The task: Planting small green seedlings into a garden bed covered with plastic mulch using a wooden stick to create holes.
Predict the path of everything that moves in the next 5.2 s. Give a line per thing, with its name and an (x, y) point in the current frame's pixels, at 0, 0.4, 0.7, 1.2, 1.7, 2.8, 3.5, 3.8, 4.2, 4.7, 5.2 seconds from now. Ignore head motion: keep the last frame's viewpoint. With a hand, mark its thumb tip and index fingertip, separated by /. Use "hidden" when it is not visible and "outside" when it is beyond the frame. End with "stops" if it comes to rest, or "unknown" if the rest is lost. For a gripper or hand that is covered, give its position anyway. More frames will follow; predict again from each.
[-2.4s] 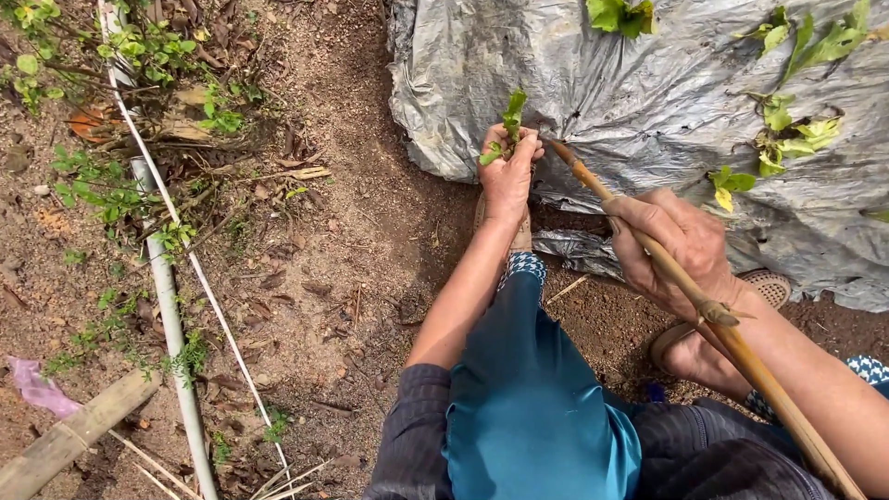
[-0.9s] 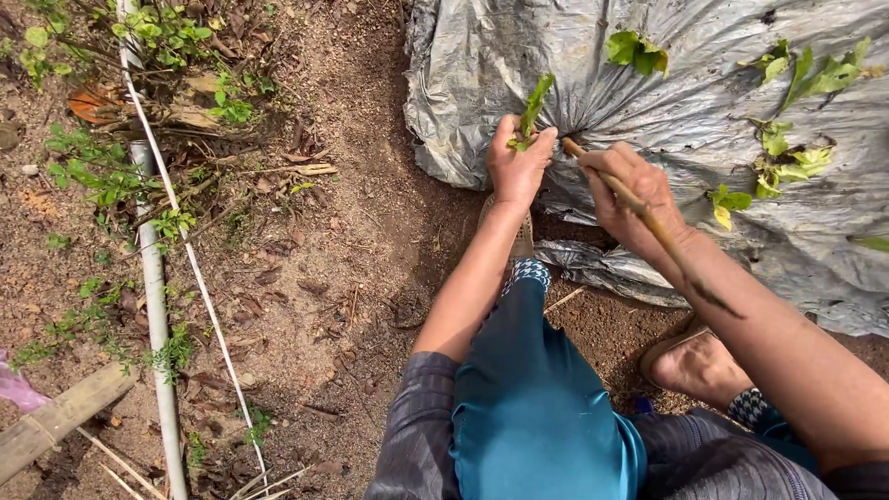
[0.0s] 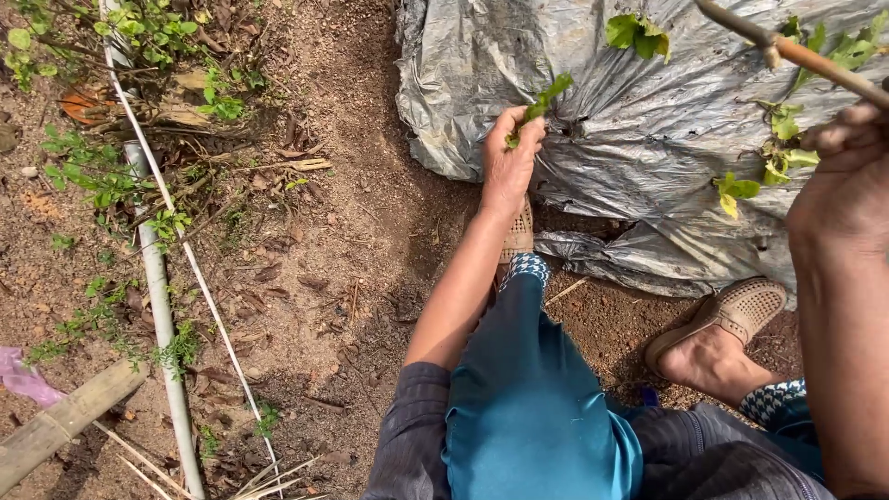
pointed wooden stick: (817, 62) (788, 87) (788, 87) (788, 87) (788, 87) (788, 87) (808, 19) (840, 35) (864, 38) (810, 74) outside
seedling with narrow pale green leaves: (538, 107) (552, 97) (555, 114) (564, 130) (574, 141) stops
seedling with broad green leaves: (638, 35) (638, 35) (638, 35) (638, 35) (638, 35) (638, 35) (658, 3) outside outside (532, 1) (539, 3)
left hand: (542, 120)/(538, 114) (562, 108)/(556, 90) (564, 113)/(567, 99) (546, 130)/(572, 113) (560, 140)/(570, 100) (596, 83)/(587, 7) (632, 20)/(622, 26) outside (547, 2)/outside (547, 14)/(541, 2) (549, 21)/(546, 12)
right hand: outside/(871, 98) (710, 74)/(710, 70) (611, 126)/(606, 111) (608, 150)/(598, 133) (593, 155)/(593, 132) (702, 63)/(715, 17) (805, 49)/(798, 3) (833, 35)/outside (731, 70)/(756, 26) (663, 33)/(655, 28) (645, 10)/(646, 6)

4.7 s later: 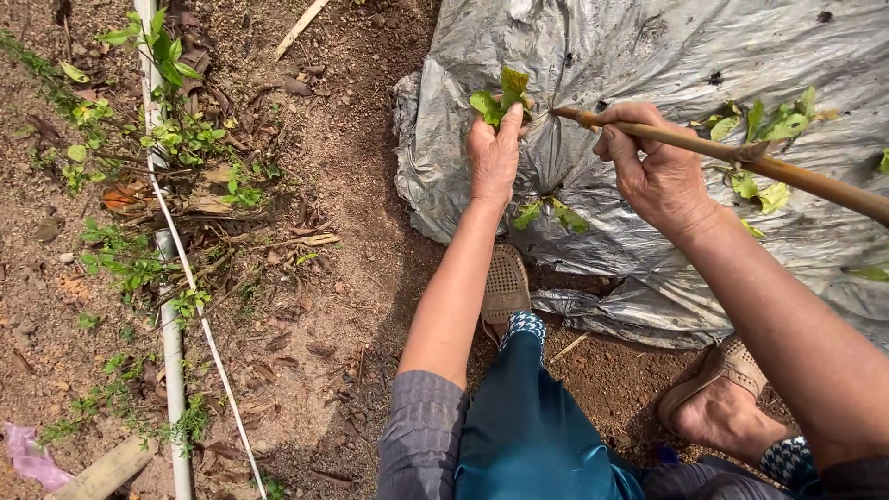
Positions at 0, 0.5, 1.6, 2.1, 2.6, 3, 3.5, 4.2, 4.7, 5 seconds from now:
pointed wooden stick: (722, 153) (706, 84) (685, 68) (619, 80) (628, 71) (644, 75) (704, 68) (761, 101) (772, 90) (764, 93)
seedling with broad green leaves: (501, 99) (508, 99) (510, 97) (512, 101) (513, 99) (512, 100) (522, 100) (537, 91) (541, 88) (564, 97)
left hand: (516, 106)/(511, 97) (518, 112)/(516, 104) (520, 110)/(513, 120) (522, 111)/(516, 100) (521, 110)/(517, 100) (520, 111)/(517, 100) (528, 113)/(525, 101) (548, 99)/(543, 86) (545, 98)/(540, 86) (544, 107)/(556, 96)
right hand: (606, 122)/(598, 119) (588, 106)/(588, 104) (588, 91)/(592, 93) (563, 104)/(562, 102) (563, 90)/(575, 104) (570, 87)/(573, 96) (650, 56)/(659, 80) (735, 79)/(731, 93) (790, 71)/(766, 83) (771, 73)/(753, 82)

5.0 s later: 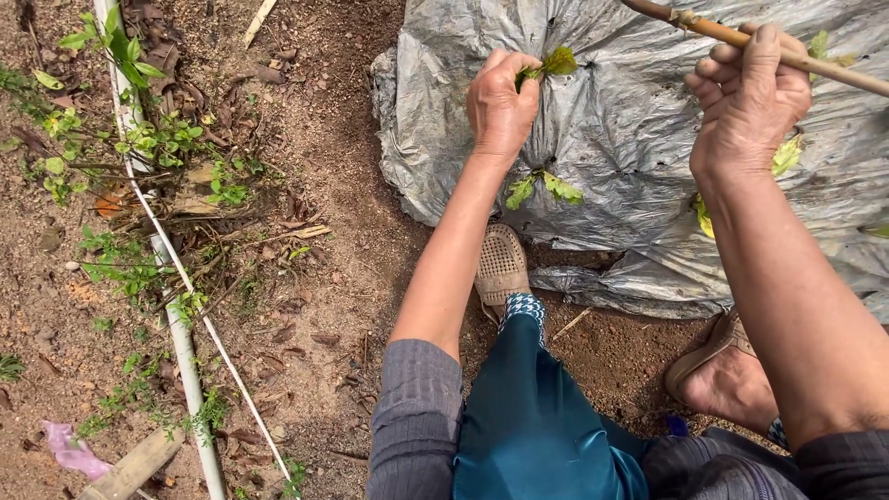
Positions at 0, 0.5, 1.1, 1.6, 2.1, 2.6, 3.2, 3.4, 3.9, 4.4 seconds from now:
pointed wooden stick: (764, 49) (755, 66) (755, 66) (755, 66) (755, 66) (755, 66) (768, 59) (777, 50) outside outside
seedling with broad green leaves: (547, 67) (536, 72) (525, 78) (533, 81) stops
left hand: (526, 79)/(538, 67) (522, 75)/(525, 65) (504, 93)/(501, 55) (493, 108)/(511, 55) outside outside outside outside outside outside
right hand: (770, 26)/(751, 38) (644, 68)/(649, 63) (551, 84)/(545, 69) (650, 57)/(649, 45) outside outside (711, 46)/(730, 23) (736, 24)/(746, 20) outside outside

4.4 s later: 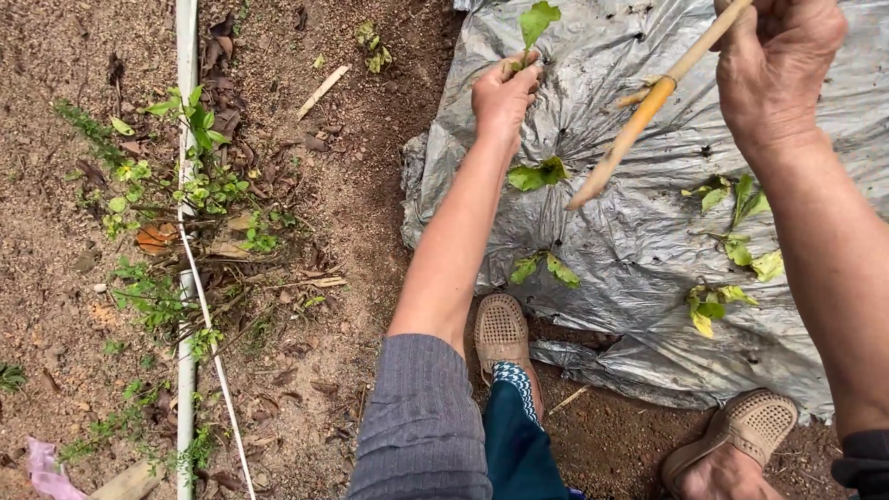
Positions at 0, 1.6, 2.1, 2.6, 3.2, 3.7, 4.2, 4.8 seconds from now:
pointed wooden stick: (679, 72) (596, 21) (583, 39) (599, 22) (817, 92) (819, 94) (794, 89) (794, 89)
seedling with long-stemmed green leaf: (535, 29) (542, 27) (548, 29) (549, 32) (586, 10) (607, 23) stops
left hand: (537, 71)/(525, 59) (549, 61)/(537, 53) (550, 58)/(557, 50) (554, 54)/(527, 46) (565, 50)/(559, 30) (577, 54)/(578, 49) (558, 53)/(579, 44) (546, 67)/outside
right hand: outside/(735, 13) (571, 38)/(581, 48) (571, 0)/(600, 24) (660, 29)/outside (855, 66)/(819, 87) (844, 67)/(815, 80) (850, 80)/(797, 97) (611, 81)/(594, 57)

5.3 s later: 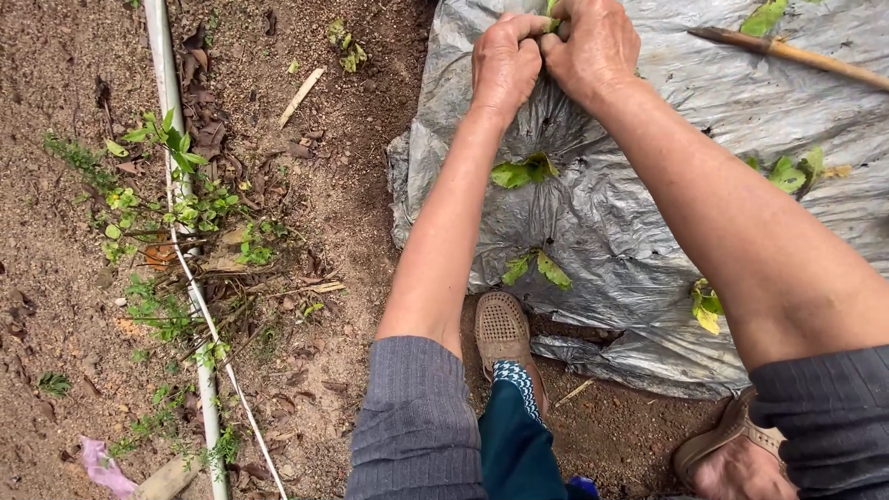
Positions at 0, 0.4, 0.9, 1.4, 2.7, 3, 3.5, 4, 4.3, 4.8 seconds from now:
seedling with long-stemmed green leaf: (553, 15) (535, 21) (530, 36) stops
left hand: (529, 48)/(553, 25) (531, 62)/(518, 24) (533, 61)/(527, 35) (534, 71)/(540, 35) (541, 55)/(536, 51) (544, 54)/(543, 58) (542, 77)/(524, 36) (544, 84)/(540, 70) (522, 83)/(531, 56) (511, 198)/(506, 195)
right hand: (549, 40)/(552, 33) (566, 36)/(559, 31) (590, 54)/(577, 16) (592, 84)/(552, 38) (591, 91)/(557, 40) (590, 85)/(554, 39) (572, 88)/(559, 44) (555, 86)/(561, 38) (598, 99)/(562, 32) (582, 202)/(554, 165)

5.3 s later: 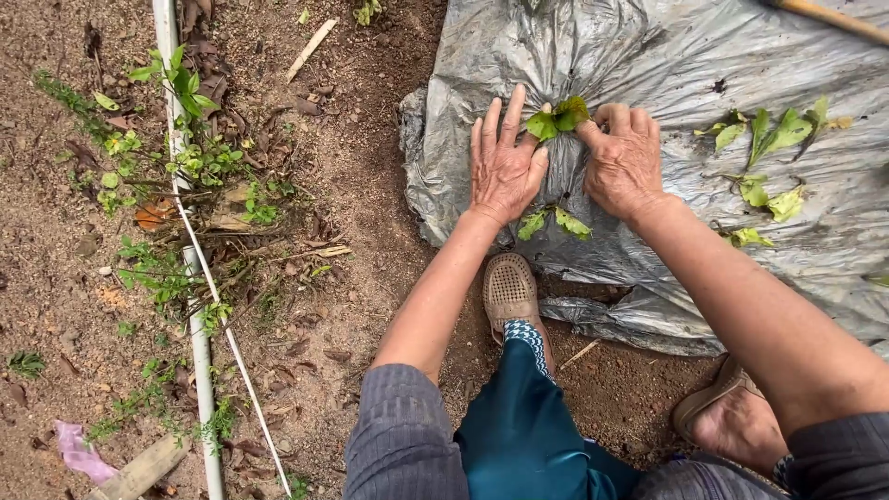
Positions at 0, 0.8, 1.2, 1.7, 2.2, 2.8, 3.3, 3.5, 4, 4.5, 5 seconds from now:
left hand: (544, 153)/(547, 111) (515, 215)/(521, 190) (541, 206)/(534, 199) (544, 197)/(522, 195) (526, 215)/(517, 199) (579, 218)/(623, 179) (763, 203)/(788, 171) (741, 192)/(760, 190) (731, 138)/(763, 110) (764, 111)/(767, 104) (769, 110)/(767, 100)
right hand: (605, 155)/(581, 127) (607, 214)/(576, 197) (596, 222)/(559, 194) (589, 209)/(549, 192) (594, 226)/(566, 207) (756, 250)/(766, 233) (813, 219)/(840, 195) (822, 218)/(821, 214) (765, 169)/(745, 145) (807, 149)/(834, 98) (800, 121)/(807, 118)

